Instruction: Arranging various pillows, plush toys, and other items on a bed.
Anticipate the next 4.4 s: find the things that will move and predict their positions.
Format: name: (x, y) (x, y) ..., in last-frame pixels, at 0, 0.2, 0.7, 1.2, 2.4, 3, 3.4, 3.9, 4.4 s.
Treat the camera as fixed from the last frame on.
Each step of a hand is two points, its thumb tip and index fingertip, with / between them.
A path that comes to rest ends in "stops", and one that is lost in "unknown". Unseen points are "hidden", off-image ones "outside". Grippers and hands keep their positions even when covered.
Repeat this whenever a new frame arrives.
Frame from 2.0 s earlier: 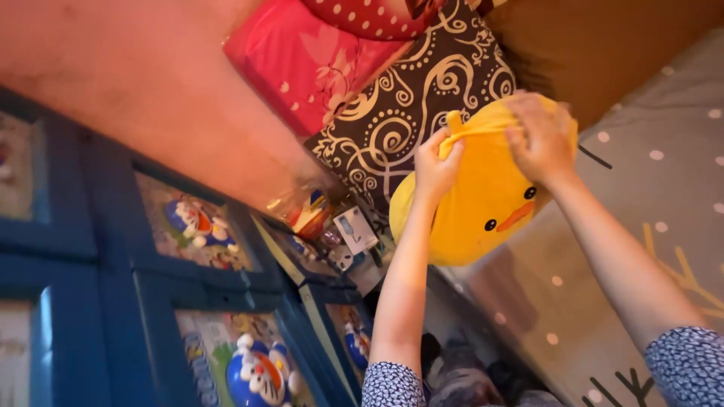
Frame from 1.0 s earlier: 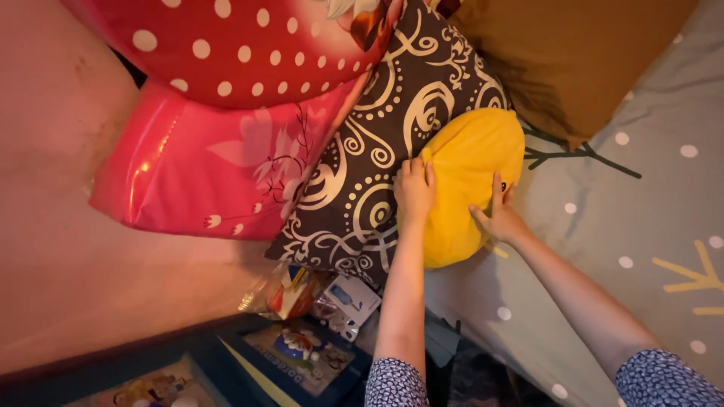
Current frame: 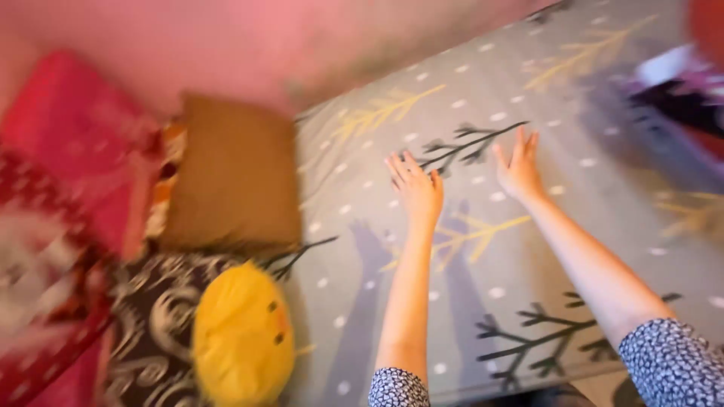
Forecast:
orange fox neck pillow with white ears: (708, 34) (708, 34) (708, 34) outside (422, 46) (210, 243) (216, 288) (222, 291) (231, 305)
left hand: (432, 168)/(402, 148) (540, 140)/(510, 112) (635, 106)/(588, 96) (654, 88)/(626, 97) (387, 123)/(353, 118) (241, 303)/(215, 311) (264, 333)/(246, 347) (267, 330)/(255, 350) (321, 251)/(292, 263)
right hand: (494, 148)/(524, 125) (621, 102)/(677, 72) outside outside (493, 54)/(512, 14) (282, 207)/(282, 182) (284, 250)/(283, 234) (297, 257)/(297, 250) (357, 189)/(364, 166)

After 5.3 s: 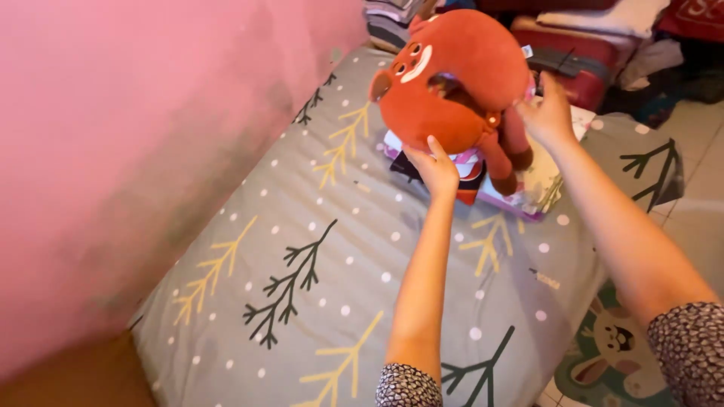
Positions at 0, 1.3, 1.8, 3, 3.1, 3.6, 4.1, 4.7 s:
orange animal neck pillow with brown ears: (455, 81) (313, 113) (93, 289) (114, 377) (117, 391) stops
pink Hello Kitty neck pillow: (466, 164) (466, 164) (466, 164) (466, 164) (466, 164) (466, 164) (466, 164) (494, 87)
left hand: (433, 135)/(400, 138) (342, 160)/(316, 149) (173, 313)/(149, 318) (215, 367)/(222, 375) (220, 369)/(230, 373) (254, 295)/(260, 295) (378, 194)/(373, 197) (471, 139)/(461, 145)
right hand: (518, 96)/(548, 64) (418, 69)/(418, 55) (216, 209)/(211, 202) (279, 322)/(276, 313) (283, 308)/(284, 298) (306, 215)/(307, 189) (470, 130)/(492, 101) (505, 134)/(513, 115)

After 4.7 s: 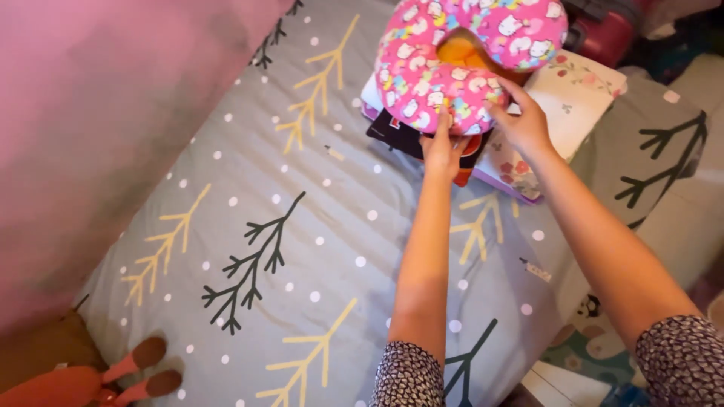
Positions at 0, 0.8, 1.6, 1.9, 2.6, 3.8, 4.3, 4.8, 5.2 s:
pink Hello Kitty neck pillow: (469, 54) (291, 154) outside outside outside outside stops
left hand: (446, 112)/(436, 116) (309, 231)/(295, 211) outside outside outside outside outside outside outside
right hand: (487, 107)/(498, 80) (366, 117)/(380, 88) outside outside outside outside outside outside outside

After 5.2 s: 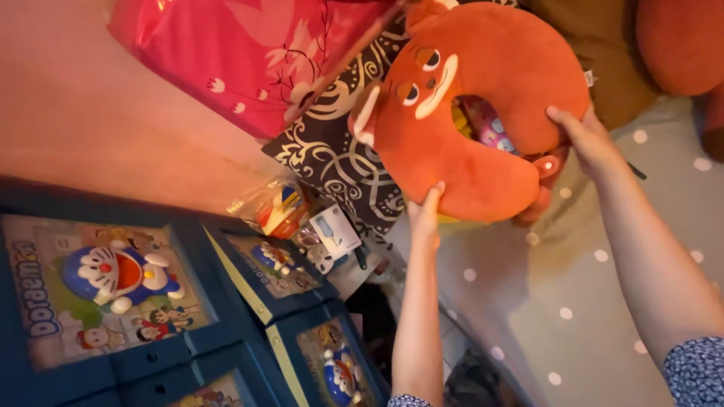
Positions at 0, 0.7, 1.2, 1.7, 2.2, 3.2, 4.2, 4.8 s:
orange fox neck pillow with white ears: (481, 111) (477, 152) (469, 150) (487, 136) stops
left hand: (436, 184)/(423, 175) (433, 201)/(392, 201) (414, 181)/(376, 171) (497, 175)/(453, 164) outside outside (690, 169)/(655, 132) outside/(716, 107)
right hand: (551, 108)/(560, 82) (548, 167)/(557, 159) (602, 193)/(619, 179) outside outside outside outside outside

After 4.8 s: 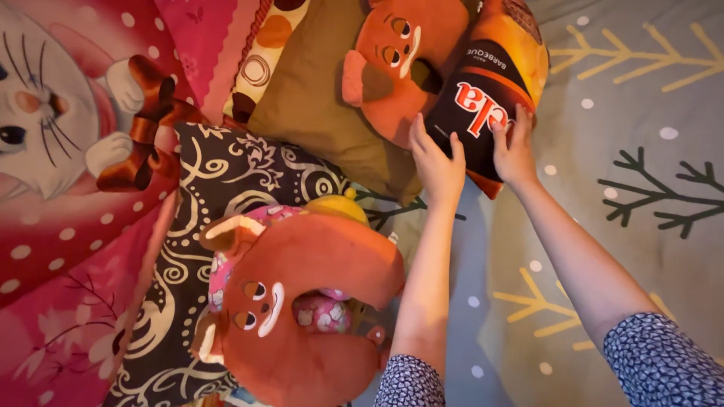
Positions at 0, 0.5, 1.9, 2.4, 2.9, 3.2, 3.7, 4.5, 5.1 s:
Qtela snack bag pillow: (492, 90) outside stops
left hand: (454, 133)/(419, 113) (540, 177)/(510, 148) outside outside outside outside outside outside outside
right hand: (498, 122)/(521, 103) (600, 134)/(615, 122) outside outside outside outside outside outside outside

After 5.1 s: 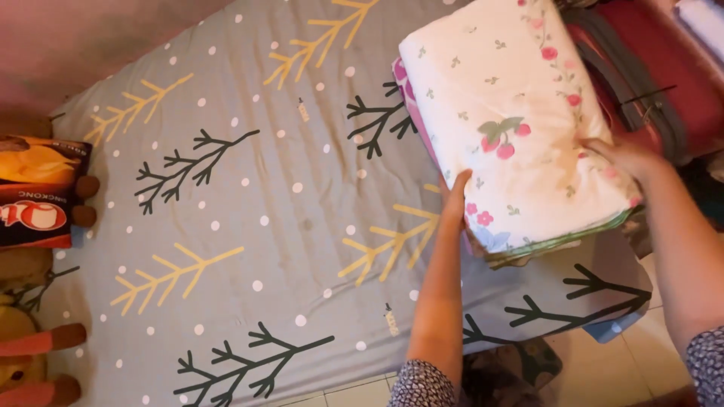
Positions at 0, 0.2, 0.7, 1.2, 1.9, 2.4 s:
stack of folded floral blankets: (511, 124) (511, 126) (544, 117) stops
left hand: (471, 170)/(453, 162) (473, 174)/(465, 175) (487, 365)/(481, 346) (306, 213)/(287, 196) (244, 249)/(224, 250) (246, 312)/(225, 328)
right hand: (577, 142)/(584, 149) (582, 127)/(610, 121) (409, 216)/(405, 180) (346, 256)/(327, 241) (309, 196)/(301, 182) (362, 138)/(360, 116)

